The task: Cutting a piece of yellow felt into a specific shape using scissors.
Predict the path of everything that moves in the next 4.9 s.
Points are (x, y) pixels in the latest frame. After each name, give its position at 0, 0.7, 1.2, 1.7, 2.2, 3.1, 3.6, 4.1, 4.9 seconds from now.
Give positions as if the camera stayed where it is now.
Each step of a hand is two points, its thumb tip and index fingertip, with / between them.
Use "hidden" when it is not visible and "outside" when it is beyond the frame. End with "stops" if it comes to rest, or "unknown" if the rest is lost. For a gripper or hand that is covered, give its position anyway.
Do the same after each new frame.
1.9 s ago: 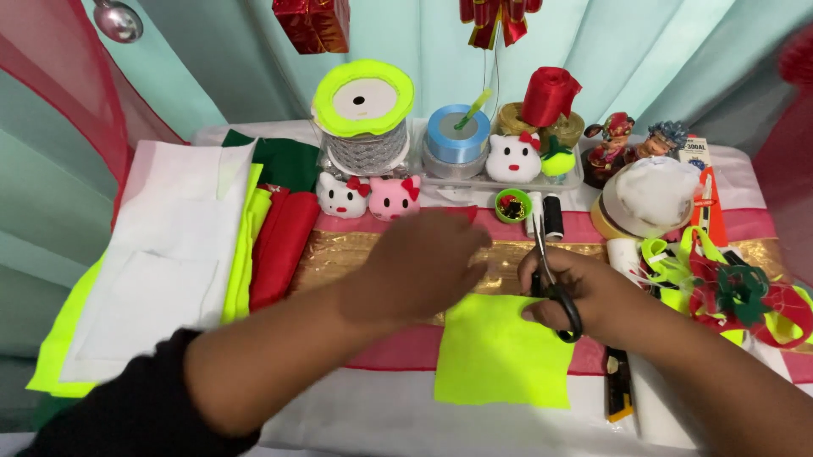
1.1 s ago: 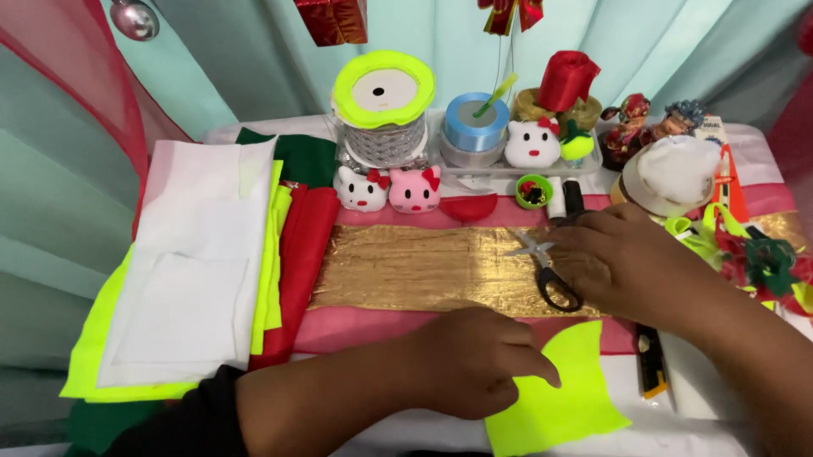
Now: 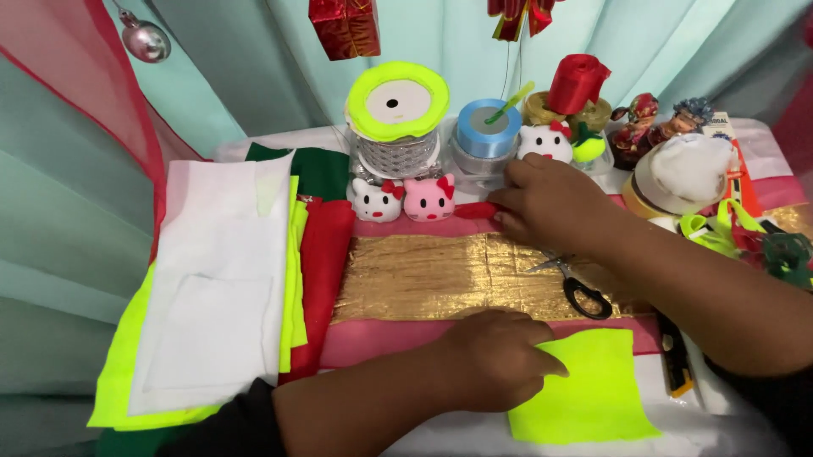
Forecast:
neon yellow felt piece: (584, 387) (589, 379) (590, 377) (596, 369) (599, 365) (595, 372) stops
left hand: (536, 377)/(564, 372) (541, 374)/(568, 372) (545, 381)/(568, 376) (543, 377)/(568, 372) (546, 383)/(567, 376) (550, 369)/(571, 367) stops
right hand: (496, 219)/(491, 198) (505, 198)/(504, 184) (510, 205)/(521, 203) (543, 169)/(538, 169) (554, 155)/(540, 154) (556, 161)/(553, 173) (537, 165)/(517, 156) (524, 161)/(521, 155) (530, 153)/(522, 150)

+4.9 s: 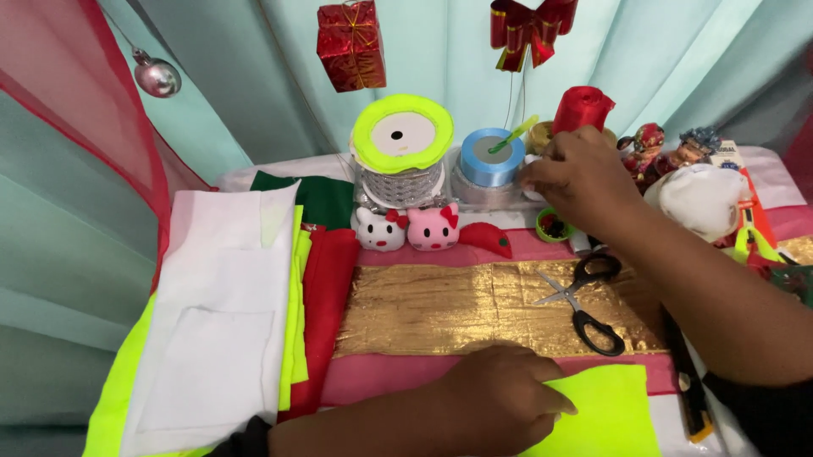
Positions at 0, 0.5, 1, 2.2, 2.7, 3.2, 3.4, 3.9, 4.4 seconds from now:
neon yellow felt piece: (600, 413) (603, 411) (600, 411) (602, 411) (604, 405) (606, 398) stops
right hand: (529, 183)/(521, 180) (533, 193)/(529, 176) (535, 197)/(526, 171) (541, 172)/(533, 177) (535, 171)/(542, 167) (539, 183)/(534, 167) (566, 168)/(559, 151) (546, 192)/(535, 184) (552, 190)/(533, 175)

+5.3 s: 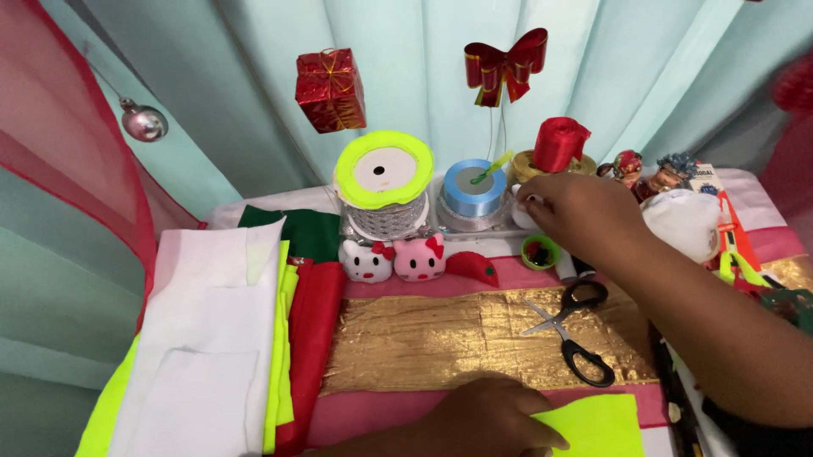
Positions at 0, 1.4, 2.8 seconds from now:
right hand: (533, 204)/(523, 198) (516, 208)/(516, 209) (556, 191)/(550, 188)

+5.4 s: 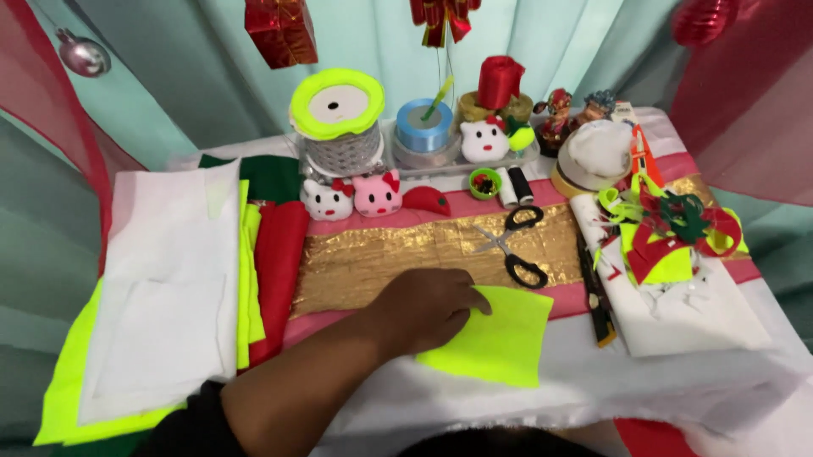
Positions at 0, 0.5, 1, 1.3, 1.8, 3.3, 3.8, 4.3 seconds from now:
neon yellow felt piece: (493, 335) (495, 320) (477, 325) (473, 304) (458, 256) (458, 189) (430, 195) (438, 203)
black-handled scissors: (513, 245) (513, 245) (517, 247) (518, 251) (524, 252) (589, 180) (510, 298) (511, 280)
left hand: (464, 312)/(478, 311) (461, 298)/(483, 298) (454, 293)/(472, 298) (444, 282)/(467, 285) (434, 249)/(456, 244) (427, 237)/(431, 193) (438, 238)/(422, 190) (445, 246)/(438, 198)
right hand: (752, 249)/(734, 226) (690, 245)/(663, 204) (521, 240)/(516, 222) (534, 262)/(519, 233) (542, 269)/(514, 233) (542, 204)/(567, 164) (486, 324)/(484, 301) (487, 305)/(489, 287)

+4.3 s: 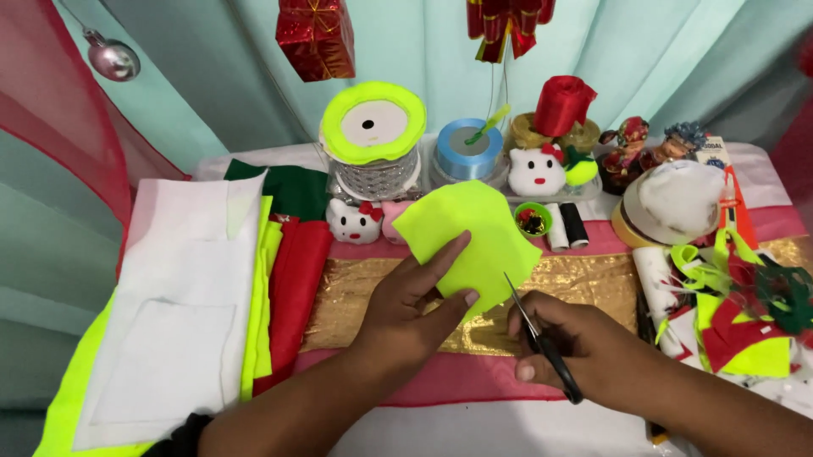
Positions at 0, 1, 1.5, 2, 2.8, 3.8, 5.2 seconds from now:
black-handled scissors: (544, 343) (553, 319) (534, 349) (536, 342) (548, 324) stops
right hand: (512, 366)/(517, 342) (522, 344)/(522, 319) (511, 384)/(501, 330) (513, 368)/(502, 336) (520, 349)/(510, 317) (517, 355)/(511, 329) (520, 353)/(523, 333)

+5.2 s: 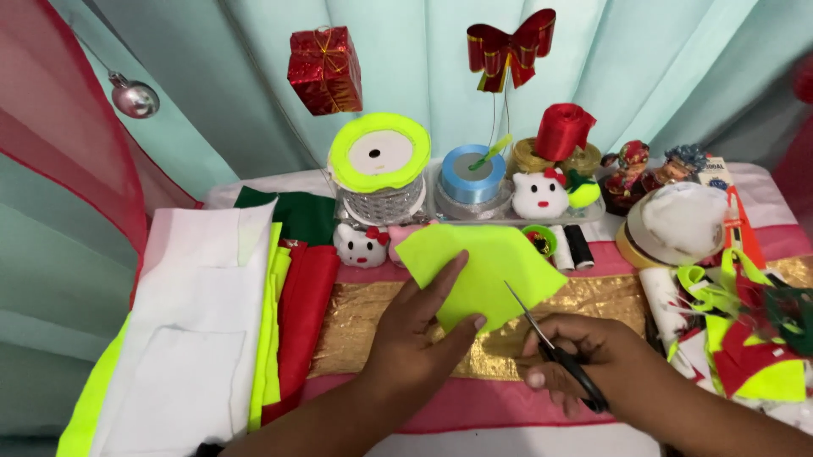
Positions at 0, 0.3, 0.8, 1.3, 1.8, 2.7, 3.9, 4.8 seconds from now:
neon yellow felt piece: (479, 273) (469, 271) (472, 277) (496, 299) (503, 300) (488, 294) (518, 319) (507, 340)
black-handled scissors: (558, 354) (563, 373) (571, 360) (565, 362) (560, 366) (562, 358) stops
left hand: (476, 319)/(462, 256) (467, 316)/(460, 255) (477, 322)/(473, 269) (494, 349)/(486, 285) (502, 357)/(491, 290) (492, 344)/(486, 282) (507, 359)/(517, 332) (505, 361)/(508, 300)
right hand: (527, 380)/(530, 359) (538, 409)/(533, 385) (543, 387)/(545, 371) (547, 388)/(544, 377) (530, 381)/(512, 366) (530, 379)/(530, 362) (535, 375)/(537, 372) (531, 370)/(523, 365)

